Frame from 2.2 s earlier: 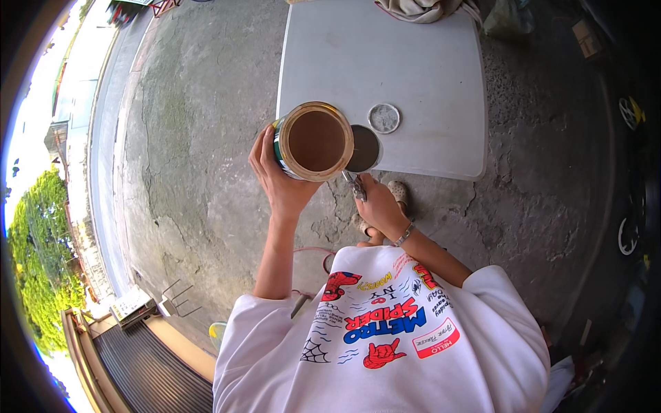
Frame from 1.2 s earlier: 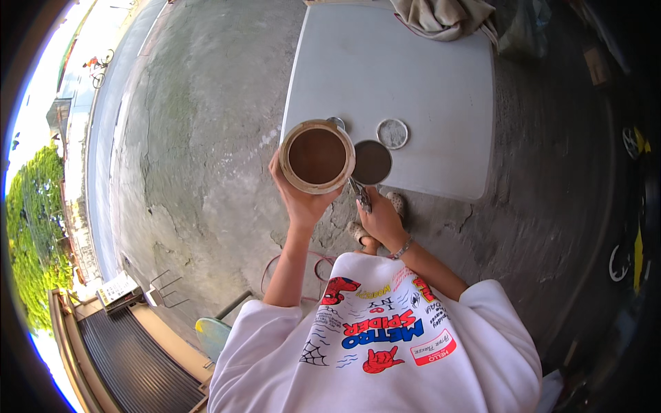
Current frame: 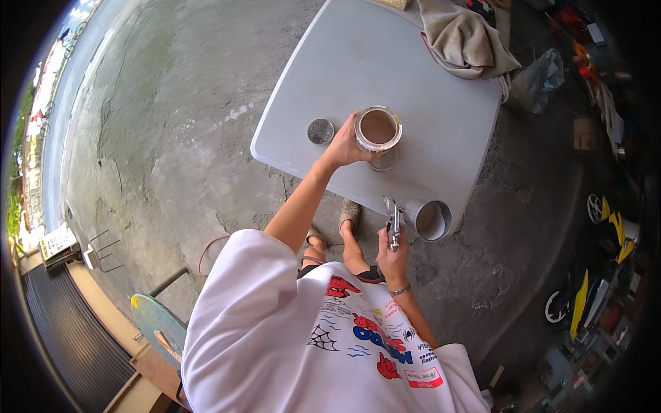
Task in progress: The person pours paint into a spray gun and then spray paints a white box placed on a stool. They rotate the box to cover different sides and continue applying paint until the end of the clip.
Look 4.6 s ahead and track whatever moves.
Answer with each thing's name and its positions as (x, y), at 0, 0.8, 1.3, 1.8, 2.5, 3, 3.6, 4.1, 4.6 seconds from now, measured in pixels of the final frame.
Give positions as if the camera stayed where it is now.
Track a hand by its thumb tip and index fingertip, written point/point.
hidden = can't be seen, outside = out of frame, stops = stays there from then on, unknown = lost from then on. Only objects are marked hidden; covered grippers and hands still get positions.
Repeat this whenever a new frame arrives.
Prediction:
metal spray gun: (409, 221) (376, 215) (321, 198) (220, 193) (118, 171) (87, 166) (71, 172) (63, 187) (61, 197)
shiny spray gun cup lid: (320, 131) (324, 128) (250, 160) (160, 185) (81, 162) (61, 166) (54, 176) (50, 190) (56, 198)
red air hose: (211, 245) (211, 245) (211, 245) (211, 245) (211, 245) (108, 160) (75, 161) (67, 191) (62, 188)
left hand: (378, 157)/(370, 111) (324, 144)/(330, 116) (265, 174)/(241, 142) (184, 196)/(163, 174) (90, 160)/(85, 149) (67, 161)/(60, 153) (56, 171)/(52, 176) (52, 185)/(48, 186) (47, 204)/(46, 207)
right hand: (382, 231)/(386, 229) (358, 232)/(363, 224) (312, 224)/(316, 211) (211, 211)/(213, 201) (124, 177)/(118, 173) (89, 167)/(86, 168) (72, 177)/(73, 177) (64, 186)/(65, 187) (62, 197)/(63, 197)

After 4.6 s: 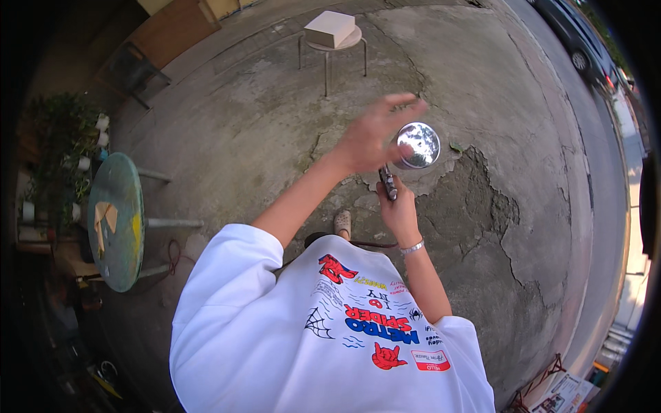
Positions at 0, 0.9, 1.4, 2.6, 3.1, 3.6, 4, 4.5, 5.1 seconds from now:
metal spray gun: (393, 171) (516, 20) (511, 23) (425, 10) (398, 22) (389, 41) stops
shiny spray gun cup lid: (417, 145) (535, 13) (530, 17) outside (406, 12) (397, 29) stops
red air hose: (372, 245) (431, 151) (428, 129) (380, 96) (345, 94) (344, 102) stops
left hand: (411, 138)/(418, 106) (358, 183)/(351, 187) (365, 143)/(358, 150) (334, 99)/(336, 105) (329, 93)/(320, 94) (335, 65)/(322, 60) (328, 48)/(331, 42) (338, 47)/(336, 34) (334, 50)/(338, 39)
right hand: (381, 185)/(386, 179) (507, 25)/(505, 33) (500, 28)/(498, 32) (419, 15)/(420, 19) (392, 27)/(393, 31) (384, 47)/(385, 50) stops

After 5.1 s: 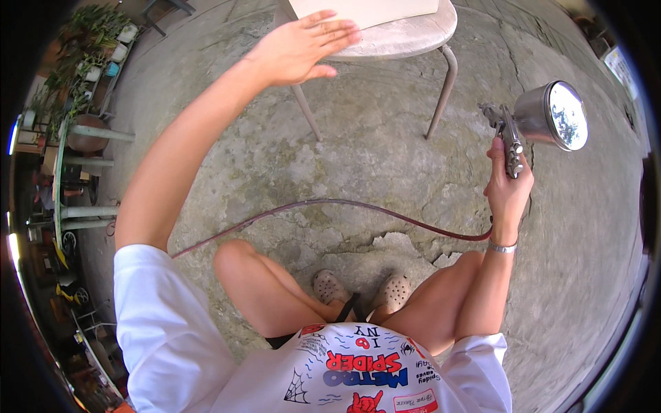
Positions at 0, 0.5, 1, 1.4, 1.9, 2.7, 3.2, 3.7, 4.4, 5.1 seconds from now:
metal spray gun: (522, 126) (525, 129) (525, 131) (514, 129) (572, 90) (436, 24) outside (571, 19) (378, 42) (569, 28)
shiny spray gun cup lid: (567, 116) (569, 120) (572, 126) (558, 119) hidden outside hidden hidden outside hidden
red air hose: (318, 201) (318, 201) (318, 201) (318, 201) (335, 207) (317, 222) (320, 213) (347, 182) (298, 242) (346, 188)
left hand: (337, 64)/(363, 31) (314, 82)/(339, 46) (361, 121)/(384, 83) (298, 57)/(283, 8) (440, 247)/(435, 241) (173, 224)/(178, 243) (170, 232)/(176, 251) (204, 219)/(204, 241) (151, 241)/(163, 259) (201, 232)/(202, 251)
right hand: (496, 139)/(496, 143) (501, 140)/(498, 146) (500, 142)/(497, 150) (490, 143)/(490, 154) (536, 104)/(526, 104) (398, 75)/(405, 83) (415, 29)/(425, 46) (537, 14)/(533, 36) (325, 100)/(343, 100) (537, 20)/(532, 40)

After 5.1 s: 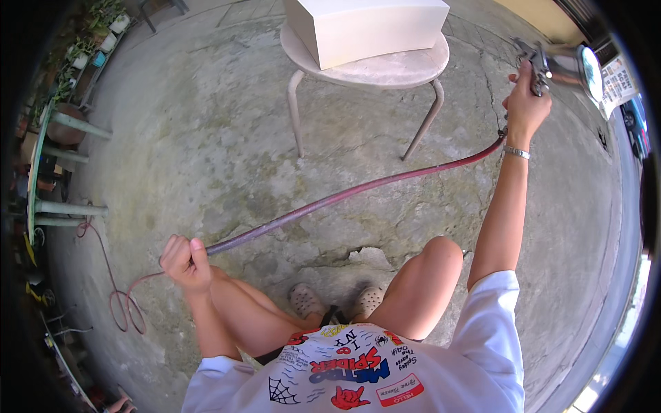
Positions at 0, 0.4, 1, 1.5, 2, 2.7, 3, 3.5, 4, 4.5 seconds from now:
metal spray gun: (550, 69) (464, 72) (464, 62) (533, 86) (396, 93) (520, 75) (514, 90) (385, 119) (507, 81) (481, 92)
shiny spray gun cup lid: (591, 74) (541, 62) (528, 46) (578, 94) (485, 77) (562, 72) (559, 93) (471, 98) (551, 77) (534, 86)
red air hose: (325, 201) (294, 220) (299, 216) (309, 198) (273, 233) (317, 205) (310, 213) (274, 251) (318, 209) (300, 224)
left hand: (191, 237)/(190, 258) (144, 243)/(154, 261) (159, 240)/(164, 262) (178, 234)/(180, 254) (136, 243)/(147, 262) (186, 239)/(184, 261) (170, 238)/(174, 258) (142, 242)/(152, 261) (187, 240)/(184, 261) (158, 243)/(165, 262)
right hand: (523, 61)/(514, 77) (424, 85)/(420, 96) (428, 76)/(429, 90) (502, 76)/(491, 91) (359, 126)/(369, 130) (490, 73)/(485, 90) (482, 89)/(472, 102) (352, 148)/(360, 152) (480, 81)/(474, 98) (451, 98)/(444, 113)

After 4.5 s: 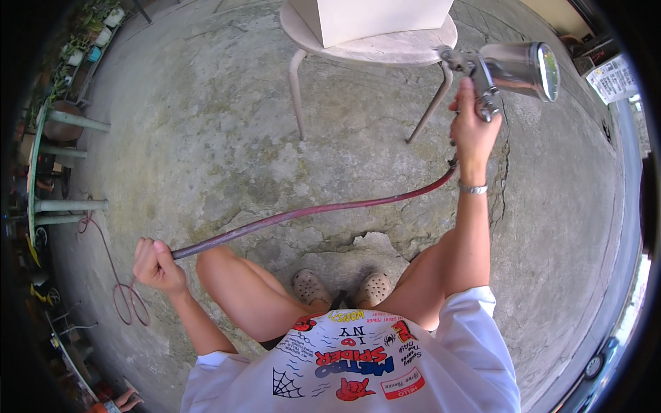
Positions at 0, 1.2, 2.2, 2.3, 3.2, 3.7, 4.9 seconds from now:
metal spray gun: (493, 75) (502, 68) (380, 95) (427, 75) (461, 65) (423, 58) (395, 57)
shiny spray gun cup lid: (547, 72) (546, 62) (461, 59) (500, 49) (530, 52) (505, 31) (516, 23)
red air hose: (305, 212) (335, 204) (255, 242) (268, 240) (263, 240) (261, 251) (235, 264)
left hand: (156, 238)/(164, 257) (172, 236)/(174, 257) (134, 242)/(147, 259) (140, 241)/(151, 259) (139, 244)/(151, 261) (133, 247)/(146, 264) (122, 253)/(137, 267)
right hand: (462, 81)/(454, 96) (471, 70)/(468, 88) (350, 130)/(359, 128) (390, 102)/(393, 112) (419, 81)/(417, 90) (383, 89)/(387, 99) (345, 103)/(353, 99)

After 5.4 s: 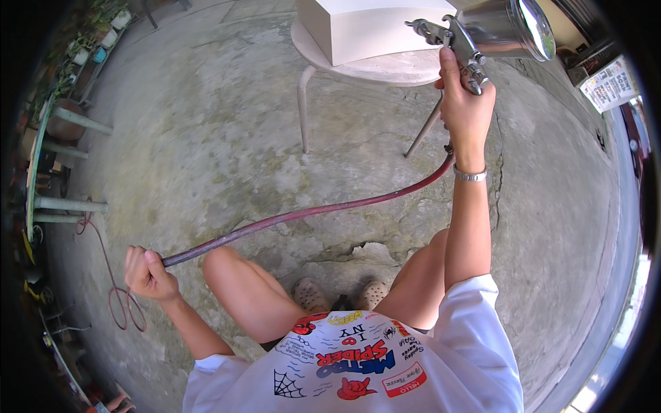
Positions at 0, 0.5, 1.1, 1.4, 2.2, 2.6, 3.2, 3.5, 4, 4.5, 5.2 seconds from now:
metal spray gun: (475, 42) (528, 50) (429, 58) (402, 72) (514, 182) (514, 195) (512, 201) (505, 191) (499, 190) (511, 189) (485, 181)
shiny spray gun cup lid: (535, 29) (569, 50) (508, 35) (470, 37) (551, 195) (552, 206) (551, 209) (546, 197) (538, 190) (548, 188) (525, 176)
red air hose: (299, 214) (333, 191) (289, 228) (297, 234) (302, 209) stops
round white stool: (374, 68) (374, 68) (374, 68) (374, 68) (382, 66) (372, 78) (363, 79) (359, 78) (353, 80) (344, 82) (338, 79)
white box: (372, 26) (372, 26) (372, 26) (372, 26) (378, 26) (361, 30) (360, 29) (362, 32) (359, 31) (349, 33) (351, 33)
left hand: (147, 247)/(156, 264) (172, 238)/(174, 255) (147, 238)/(156, 255) (165, 226)/(169, 245) (289, 28)/(304, 36) (281, 49)/(289, 47) (297, 104)/(313, 78) (326, 81)/(334, 64) (263, 30)/(265, 38) (265, 41)/(265, 53) (240, 91)/(241, 88)
right hand: (440, 52)/(439, 75) (500, 48)/(492, 69) (389, 81)/(388, 90) (378, 98)/(383, 104) (491, 178)/(481, 185) (492, 194)/(483, 200) (493, 200)/(484, 207) (484, 192)/(476, 200) (476, 194)/(469, 201) (486, 193)/(477, 205) (465, 192)/(461, 202)

